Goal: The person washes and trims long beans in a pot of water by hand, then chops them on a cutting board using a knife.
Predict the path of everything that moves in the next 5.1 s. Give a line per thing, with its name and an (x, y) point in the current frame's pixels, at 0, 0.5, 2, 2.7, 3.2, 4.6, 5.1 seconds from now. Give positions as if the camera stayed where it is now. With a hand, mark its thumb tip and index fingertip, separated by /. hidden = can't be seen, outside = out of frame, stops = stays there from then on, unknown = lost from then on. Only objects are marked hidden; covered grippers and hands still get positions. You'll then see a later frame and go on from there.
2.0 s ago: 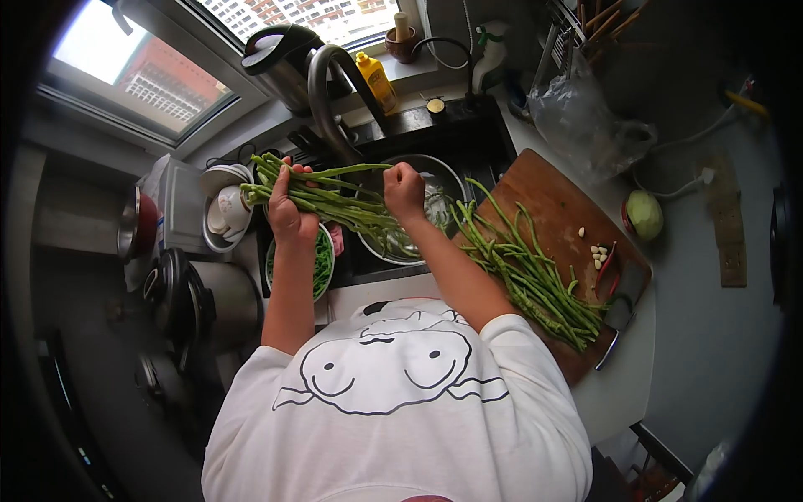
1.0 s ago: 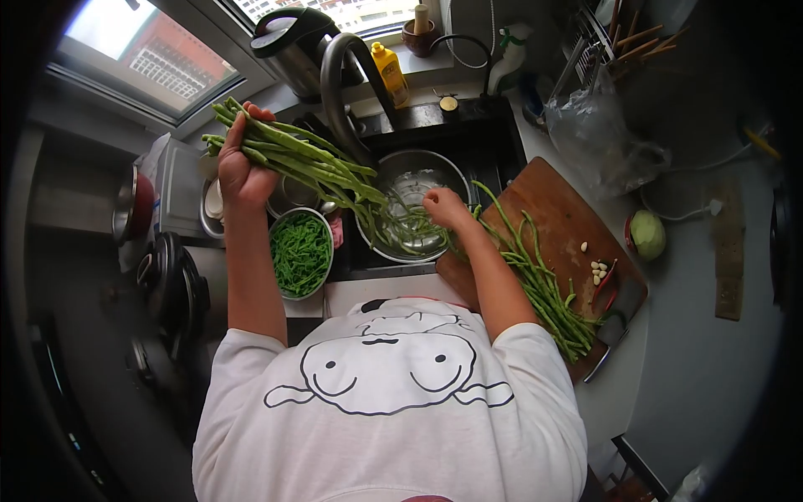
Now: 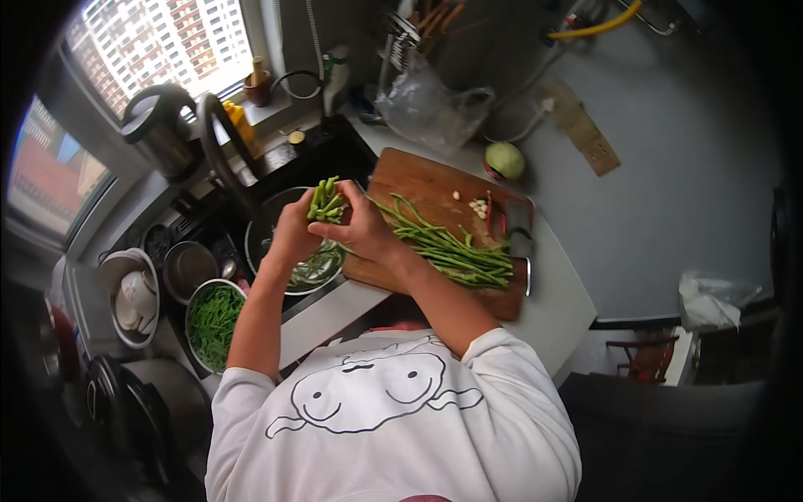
large bunch of long beans: (325, 211) (420, 240) (428, 250) (381, 222) stops
small handful of long beans: hidden hidden hidden hidden hidden (281, 276) (256, 280)
left hand: (329, 219)/(329, 196) (480, 234)/(482, 228) (488, 284)/(500, 256) (304, 323)/(292, 312) (277, 304)/(269, 296) (241, 271)/(254, 268) (233, 272)/(243, 268)
right hand: (313, 231)/(327, 193) (519, 263)/(520, 257) (539, 216)/(534, 208) (307, 235)/(305, 228) (303, 273)/(302, 271) (316, 208)/(312, 212) (306, 223)/(307, 221)

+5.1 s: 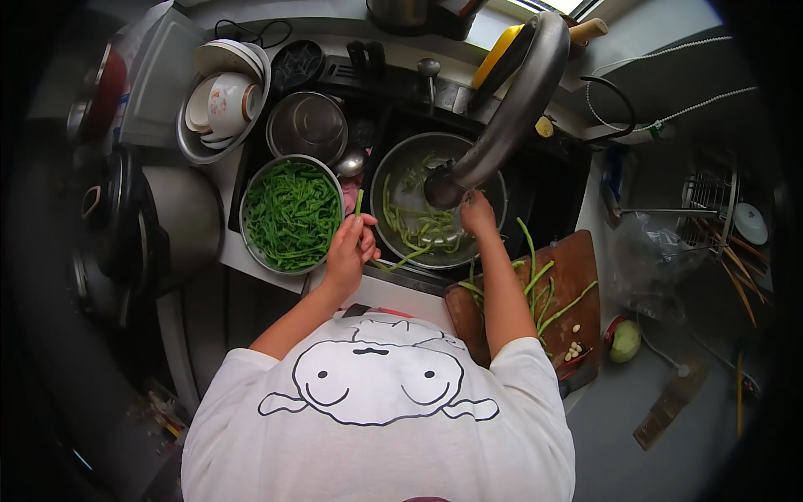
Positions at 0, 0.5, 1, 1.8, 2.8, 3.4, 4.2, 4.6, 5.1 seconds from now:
small handful of long beans: (374, 255) (359, 249) (361, 222) (346, 227) (338, 226) (363, 230) (365, 228) (352, 220) (337, 224)
left hand: (358, 218)/(372, 223) (355, 218)/(372, 227) (357, 204)/(371, 199) (337, 199)/(355, 208) (329, 197)/(347, 201) (358, 193)/(368, 199) (356, 198)/(360, 205) (343, 188)/(353, 186) (319, 186)/(330, 200)
right hand: (466, 204)/(468, 199) (413, 208)/(417, 203) (386, 247)/(383, 232) (437, 227)/(441, 209) (396, 219)/(394, 210) (390, 227)/(384, 223) (392, 235)/(396, 244) (452, 216)/(455, 214) (472, 189)/(469, 187)

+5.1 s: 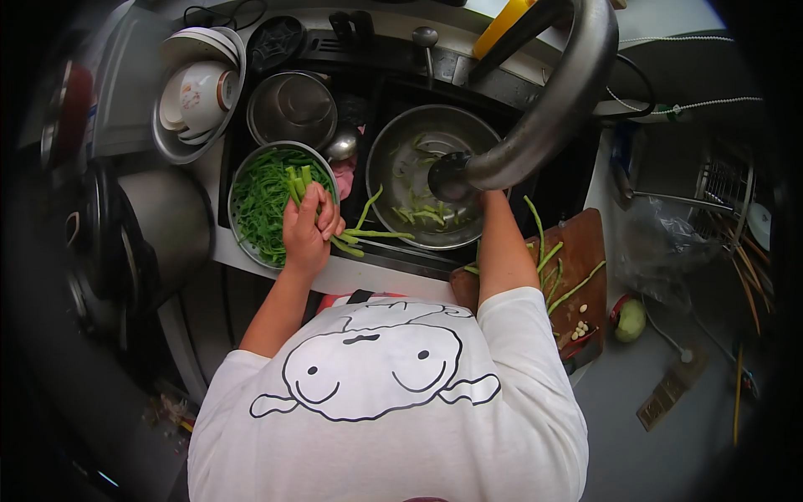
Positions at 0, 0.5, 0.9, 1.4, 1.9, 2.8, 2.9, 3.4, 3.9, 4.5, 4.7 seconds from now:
small handful of long beans: (331, 226) (338, 234) (335, 239) (352, 235) (393, 222) (348, 231) (344, 234) (349, 240) (362, 245) (372, 259) (373, 276)
steel washing basin: (437, 177) (437, 177) (437, 177) (437, 177) (437, 177) (437, 177) (437, 176) (452, 170) (490, 163) (535, 183) (519, 175)
left hand: (307, 185)/(321, 199) (319, 192)/(332, 207) (316, 197)/(327, 213) (345, 190)/(349, 208) (385, 187)/(399, 188) (333, 197)/(349, 201) (328, 202)/(342, 207) (336, 207)/(349, 211) (351, 213)/(360, 218) (361, 230)/(372, 233) (357, 241)/(369, 244)
right hand: (474, 163)/(471, 160) (404, 209)/(400, 204) (446, 165)/(442, 165) (460, 171)/(458, 165) (436, 220)/(434, 213) (493, 163)/(505, 156) (492, 167)/(499, 160) (518, 156)/(515, 146) (551, 153)/(540, 128) (597, 187)/(604, 173) (580, 185)/(587, 171)

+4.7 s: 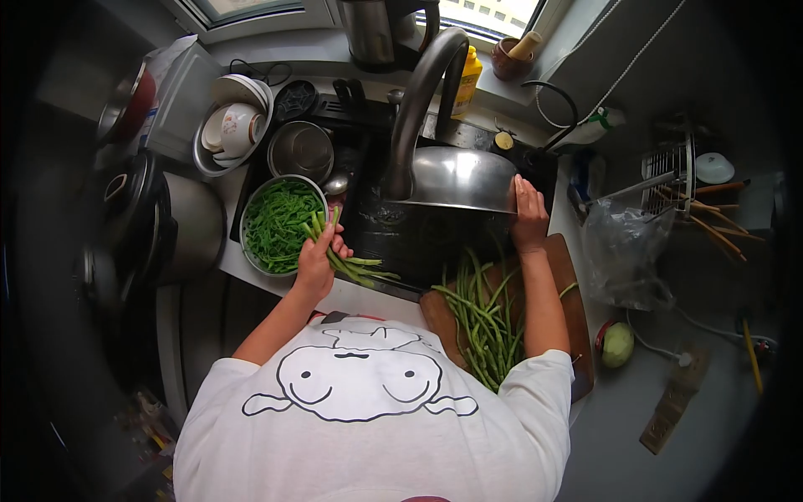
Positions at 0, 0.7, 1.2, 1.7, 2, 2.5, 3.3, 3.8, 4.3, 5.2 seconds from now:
large bunch of long beans: (484, 324) (484, 324) (484, 324) (488, 334) (484, 331) (488, 335) (488, 334) (491, 342) (496, 362) (497, 355)
small handful of long beans: (339, 256) (299, 274) (352, 260) (519, 406) hidden hidden hidden hidden hidden hidden
steel washing basin: (454, 181) (401, 211) stops
steel cleaver: hidden hidden (556, 408) (556, 408) (556, 408) (562, 407) (587, 427) (541, 440) (556, 417) (534, 441)
red chili peppers: hidden hidden (561, 375) (561, 375) (561, 375) (561, 375) (561, 375) (561, 375) (578, 368) (572, 365)
left hand: (329, 224)/(338, 230) (282, 240)/(295, 245) (366, 275)/(373, 267) (514, 417)/(518, 416) (512, 428)/(530, 419) (498, 421)/(534, 415) (503, 410)/(530, 403) (516, 417)/(546, 390) (546, 391)/(552, 376) (498, 420)/(534, 416)
right hand: (516, 191)/(518, 176) (453, 197)/(462, 196) (442, 325)/(452, 318) (497, 448)/(500, 444) (515, 458)/(519, 455) (532, 430)/(544, 430) (558, 445)/(568, 446) (517, 464)/(525, 461) (536, 450)/(542, 446) (500, 456)/(509, 457)

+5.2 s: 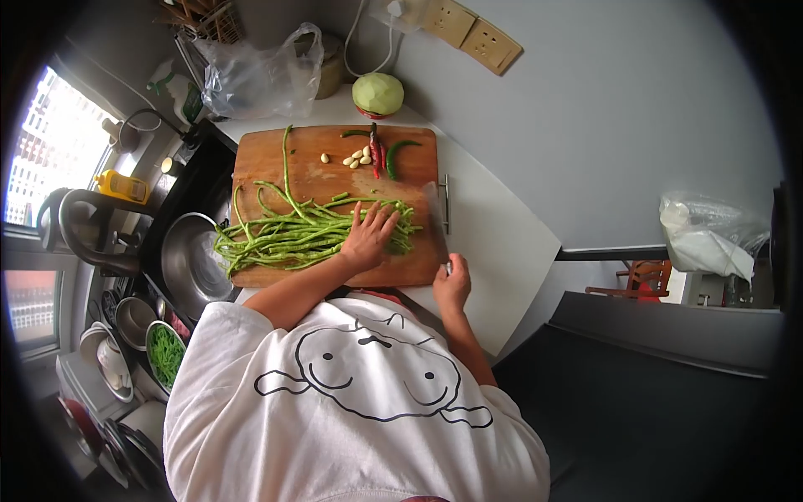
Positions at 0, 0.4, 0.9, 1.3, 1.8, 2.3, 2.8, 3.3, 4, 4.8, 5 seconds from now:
large bunch of long beans: (314, 233) (311, 234) (311, 230) (301, 239) (300, 243) (298, 244) (296, 244) (294, 240) stops
steel cleaver: (437, 220) (427, 223) (409, 214) (391, 212) (383, 229) (379, 207) (373, 203) (390, 221) (373, 219) (375, 219) (368, 210)
left hand: (386, 255)/(396, 212) (375, 265)/(368, 246) (384, 250)/(376, 196) (370, 245)/(359, 209) (371, 240)/(356, 211) (372, 240)/(355, 212) (373, 240)/(356, 212) (371, 240)/(351, 210) (362, 247)/(348, 215) stops
right hand: (444, 266)/(450, 255) (431, 269)/(440, 258) (423, 262)/(425, 253) (402, 252)/(409, 250) (401, 270)/(406, 273) (403, 247)/(411, 250) (396, 242)/(398, 243) (399, 258)/(408, 264) (400, 262)/(405, 266) (396, 258)/(402, 266) (386, 250)/(392, 254)

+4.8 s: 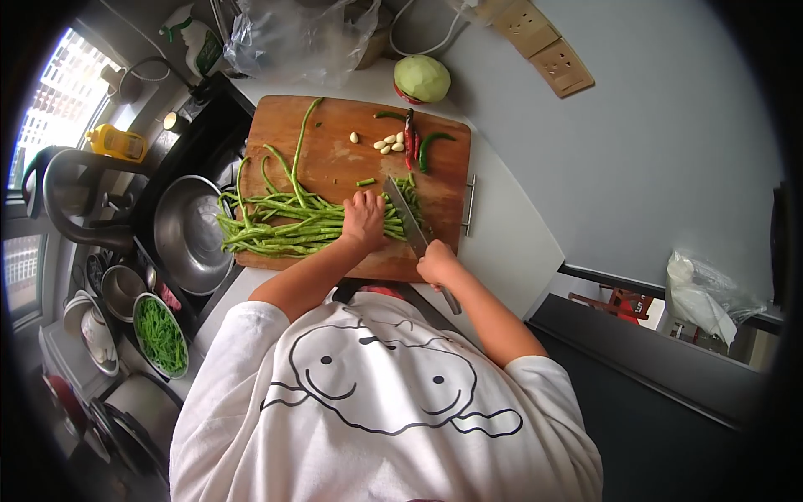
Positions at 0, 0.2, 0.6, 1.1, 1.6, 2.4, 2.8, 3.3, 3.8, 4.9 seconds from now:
large bunch of long beans: (304, 223) (302, 223) (297, 225) (298, 231) (295, 227) (291, 223) (291, 224) (284, 219) (276, 225) (275, 222)
steel cleaver: (405, 217) (396, 204) (404, 205) (407, 235) (405, 241) (385, 213) (378, 201) (406, 201) (385, 226) (359, 191)
left hand: (385, 240)/(375, 205) (385, 240)/(374, 206) (386, 243)/(366, 195) (391, 248)/(371, 198) (384, 248)/(368, 194) (377, 246)/(362, 201) (379, 244)/(363, 202) (376, 226)/(354, 186) (366, 243)/(337, 187) (363, 238)/(340, 192)
right hand: (420, 260)/(425, 269) (408, 248)/(413, 252) (416, 249)/(421, 256) (408, 277)/(412, 286) (409, 279)/(413, 288) (400, 258)/(408, 264) (391, 244)/(400, 247) (413, 247)/(421, 256) (398, 269)/(404, 278) (374, 231)/(384, 234)

